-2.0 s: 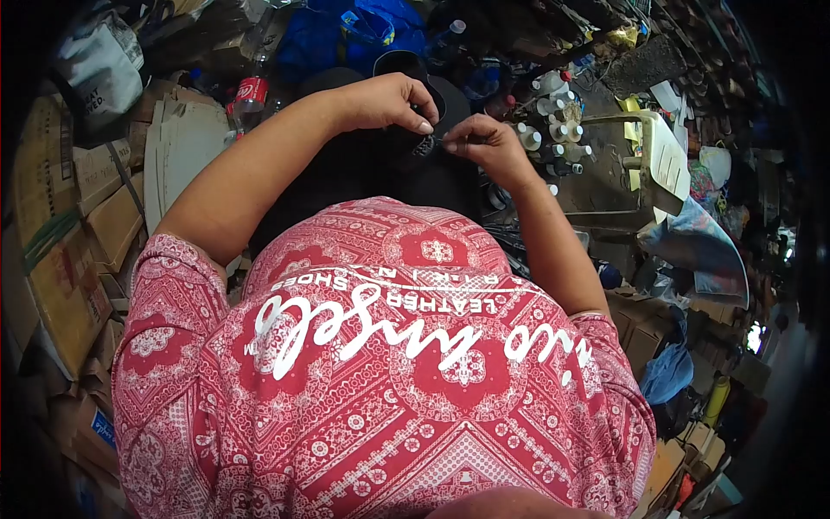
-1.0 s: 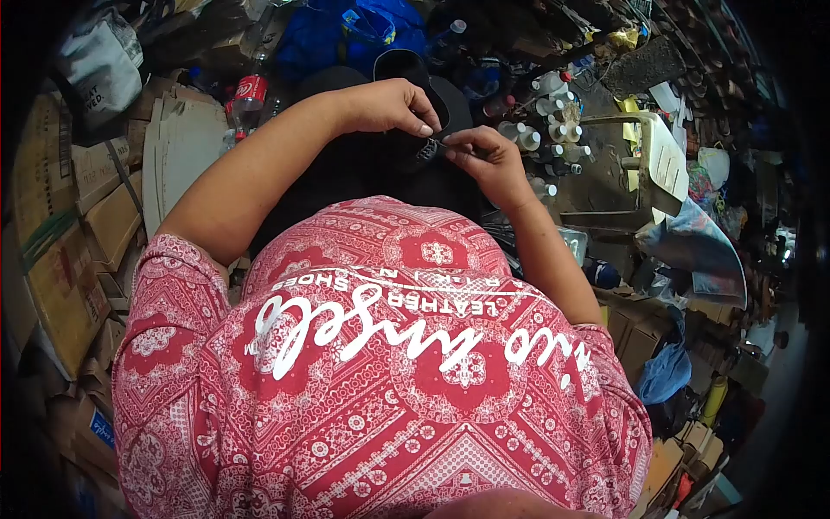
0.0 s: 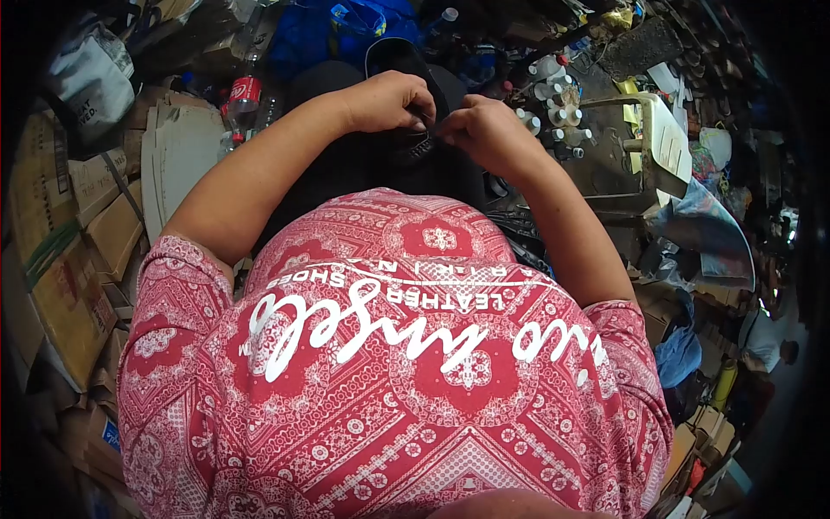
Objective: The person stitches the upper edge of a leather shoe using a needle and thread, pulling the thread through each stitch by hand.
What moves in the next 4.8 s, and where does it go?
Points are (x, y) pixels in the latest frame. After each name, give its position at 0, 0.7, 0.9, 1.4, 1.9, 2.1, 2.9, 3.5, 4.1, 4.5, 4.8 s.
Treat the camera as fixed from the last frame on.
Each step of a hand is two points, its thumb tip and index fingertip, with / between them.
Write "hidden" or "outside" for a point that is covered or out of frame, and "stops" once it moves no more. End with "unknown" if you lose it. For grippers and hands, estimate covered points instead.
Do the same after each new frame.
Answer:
black leather shoe: (405, 104) (398, 99) (398, 99) (398, 99) (398, 99) (406, 96) (389, 94) (408, 90) (444, 90) (415, 102) (410, 101)
dark stitching thread: (423, 135) (423, 127) (427, 113) (421, 125) (428, 126) (422, 122) (401, 109) (424, 93) (459, 97) (459, 111) (458, 123)
left hand: (414, 127)/(426, 121) (333, 92)/(336, 87) (355, 49)/(374, 67) (335, 59)/(346, 71) (311, 91)/(319, 63) (370, 126)/(380, 108) (354, 137)/(349, 123) (367, 133)/(362, 121) (405, 122)/(407, 121) (426, 115)/(428, 100) (445, 127)/(435, 109)
right hand: (450, 139)/(444, 133) (450, 126)/(455, 115) (512, 73)/(490, 82) (517, 111)/(503, 134) (490, 105)/(484, 73) (437, 110)/(443, 80) (424, 126)/(428, 124) (445, 132)/(458, 136) (466, 139)/(472, 134) (448, 139)/(457, 120) (456, 160)/(471, 161)

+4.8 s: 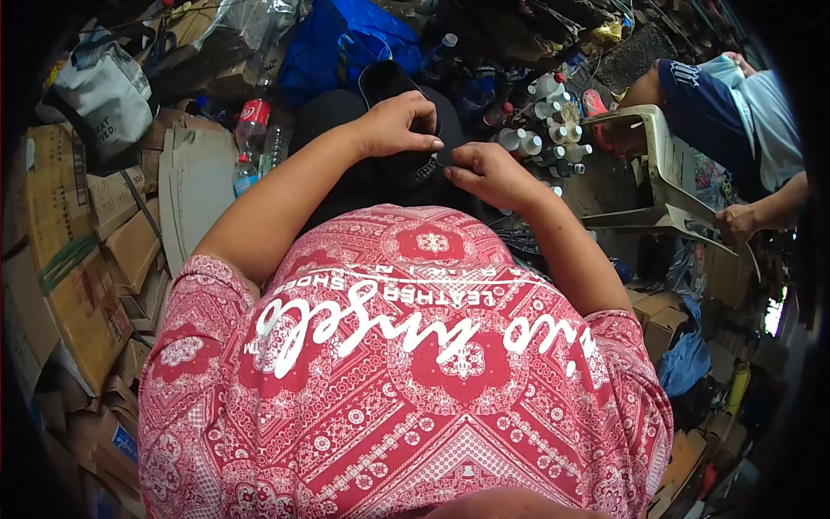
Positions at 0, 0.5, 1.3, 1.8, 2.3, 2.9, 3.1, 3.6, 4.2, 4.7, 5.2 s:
metal sewing needle: hidden hidden hidden hidden hidden hidden hidden (385, 139) (413, 152) (416, 153) hidden
metal sewing needle: (442, 165) (480, 143) (432, 154) (430, 154) (434, 151) (436, 150) (430, 148) stops
dark stitching thread: (446, 142) (444, 163) (425, 152) (423, 152) (441, 162) (443, 163) (439, 162) (415, 141) (414, 152) stops
left hand: (436, 147)/(427, 131) (433, 138)/(424, 128) (420, 141)/(430, 141) (418, 141)/(429, 142) (419, 149)/(432, 143) (418, 150)/(432, 141) (414, 151)/(429, 141) (375, 146)/(390, 136) (392, 151)/(404, 143) (394, 151)/(405, 147) (399, 153)/(410, 147)
right hand: (447, 177)/(462, 177) (490, 169)/(496, 171) (453, 168)/(444, 155) (449, 170)/(440, 158) (455, 156)/(441, 152) (452, 156)/(440, 151) (443, 159)/(433, 150) (448, 168)/(436, 157) (455, 161)/(434, 152) stops

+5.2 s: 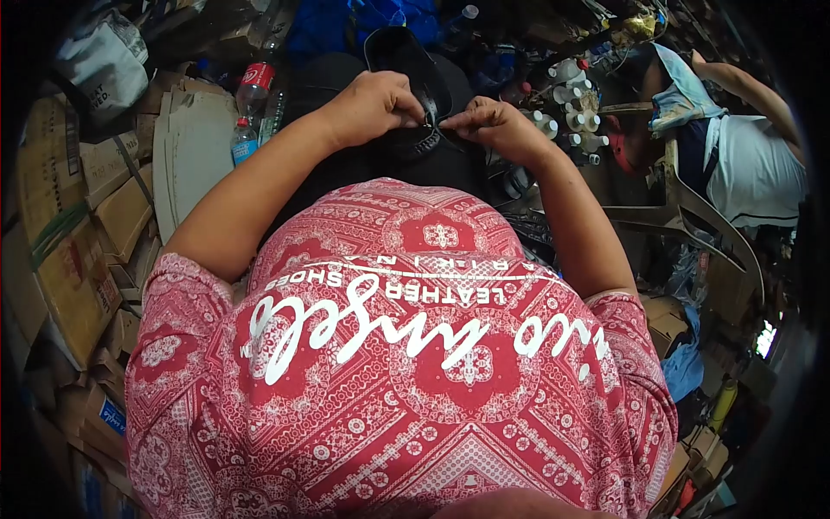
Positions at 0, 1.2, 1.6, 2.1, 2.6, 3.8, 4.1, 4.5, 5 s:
metal sewing needle: hidden (427, 122) (415, 123) (433, 123) (449, 124) (483, 130) hidden hidden hidden
metal sewing needle: (440, 125) (439, 123) (438, 124) (425, 123) (411, 121) hidden hidden hidden hidden
dark stitching thread: (428, 127) (311, 88) (310, 86) (323, 87) (420, 126) (434, 126) (420, 117) (440, 130) (434, 126)
left hand: (407, 124)/(420, 118) (400, 122)/(414, 115) (395, 127)/(410, 113) (422, 127)/(424, 115) (391, 121)/(394, 118) (297, 120)/(299, 119) (213, 48)/(222, 56) (246, 127)/(241, 123) (326, 96)/(340, 69)
right hand: (462, 138)/(443, 125) (459, 141)/(443, 125) (450, 138)/(440, 122) (444, 134)/(442, 125) (462, 132)/(466, 128) (506, 139)/(498, 132) (584, 80)/(565, 85) (515, 162)/(524, 164) (519, 149)/(514, 134)

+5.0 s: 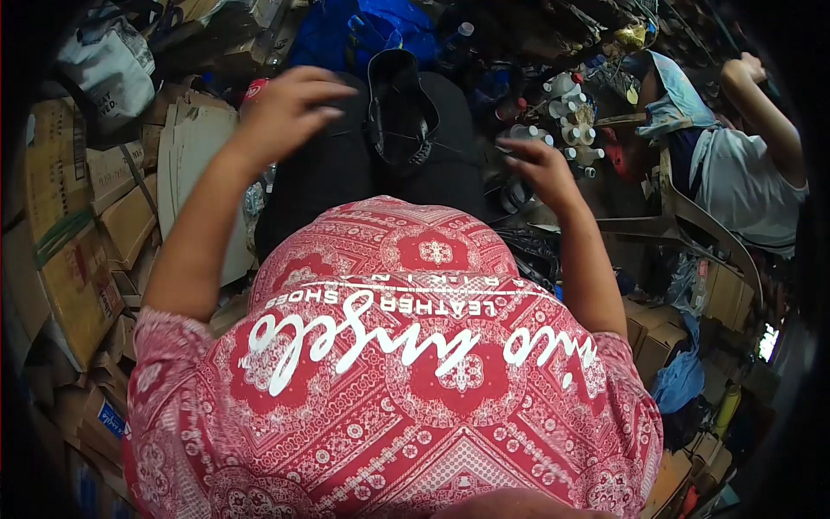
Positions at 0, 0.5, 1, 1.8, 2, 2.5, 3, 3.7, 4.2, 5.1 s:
black leather shoe: (402, 112) (402, 114) (402, 112) (401, 110) (399, 108) (399, 113) (396, 111) (396, 111) (396, 111) (415, 101)
dark stitching thread: (428, 143) (441, 146) (430, 143) (418, 142) (415, 142) (408, 142) (415, 141) (420, 136) (434, 138) (421, 135)
left hand: (325, 114)/(338, 88) (419, 136)/(426, 119) (417, 143)/(421, 131) (403, 143)/(422, 137) (400, 145)/(424, 140) (405, 139)/(421, 132) (352, 156)/(357, 136) (284, 50)/(283, 84) (317, 52)/(308, 82) (386, 126)/(404, 106)
right hand: (512, 164)/(507, 150) (455, 145)/(447, 133) (440, 151)/(436, 140) (444, 150)/(429, 144) (446, 143)/(429, 140) (444, 152)/(434, 143) (485, 147)/(479, 154) (511, 176)/(529, 187) (509, 178)/(524, 188) (440, 110)/(440, 81)

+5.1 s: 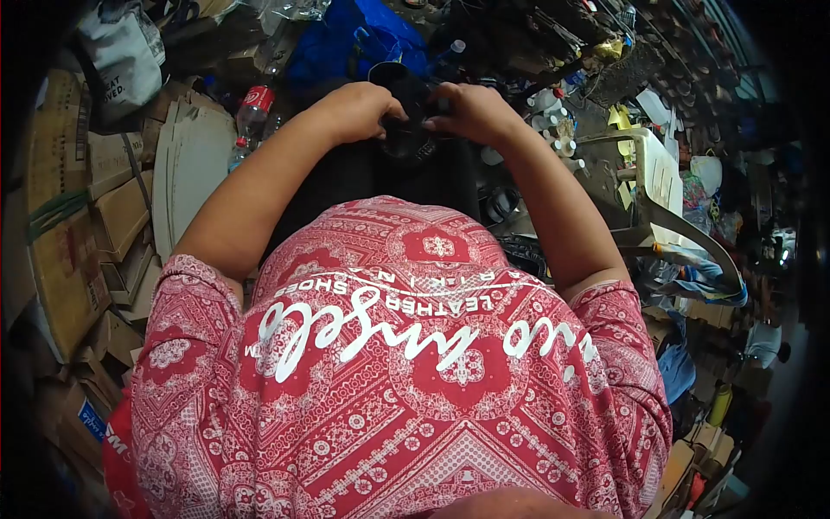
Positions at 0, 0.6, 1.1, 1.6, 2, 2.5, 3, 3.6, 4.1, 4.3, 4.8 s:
black leather shoe: (406, 114) (404, 118) (399, 123) stops
dark stitching thread: (411, 147) (403, 145) (418, 158) (436, 174) (425, 168) (417, 161) (419, 161) (418, 161) (417, 160) (439, 167) (444, 162)
left hand: (377, 138)/(395, 119) (368, 140)/(371, 126) (423, 147)/(419, 130) (421, 145)/(413, 129) (417, 146)/(422, 141) (416, 146)/(422, 142) (419, 151)/(428, 146) (406, 158)/(422, 149) (316, 117)/(322, 106) (314, 63)/(348, 77) (361, 75)/(350, 101)
right hand: (431, 123)/(431, 95) (429, 148)/(440, 142) (432, 177)/(442, 175) (459, 178)/(461, 174) (453, 175)/(443, 166) (444, 178)/(437, 167) (448, 172)/(437, 162) (433, 168)/(430, 162) (591, 167)/(576, 151) (557, 184)/(544, 169) (502, 204)/(517, 215)

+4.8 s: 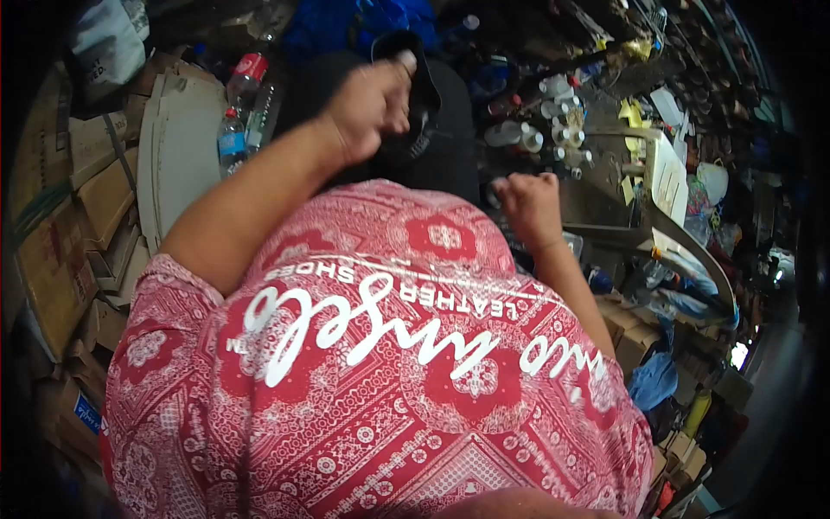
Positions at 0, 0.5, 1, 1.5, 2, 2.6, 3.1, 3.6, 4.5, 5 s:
metal sewing needle: hidden hidden (384, 124) (417, 126) (389, 120) (420, 126) (423, 130) hidden hidden (449, 132)
dark stitching thread: (454, 140) (434, 130) (409, 122) (415, 130) (411, 114) (419, 130) (438, 141) (428, 131) (336, 92) (439, 140)
left hand: (373, 43)/(359, 70) (215, 95)/(222, 76) (360, 130)/(376, 121) (386, 121)/(407, 117) (361, 118)/(374, 110) (389, 120)/(407, 119) (397, 124)/(410, 124) (405, 128)/(415, 123) (413, 133)/(414, 124) (407, 126)/(410, 122)
right hand: (509, 188)/(523, 201) (561, 159)/(556, 152) (452, 146)/(444, 133) (456, 136)/(440, 128) (457, 144)/(442, 131) (459, 136)/(439, 128) (457, 139)/(439, 129) (452, 141)/(438, 128) (437, 137)/(439, 133) (463, 150)/(468, 144)

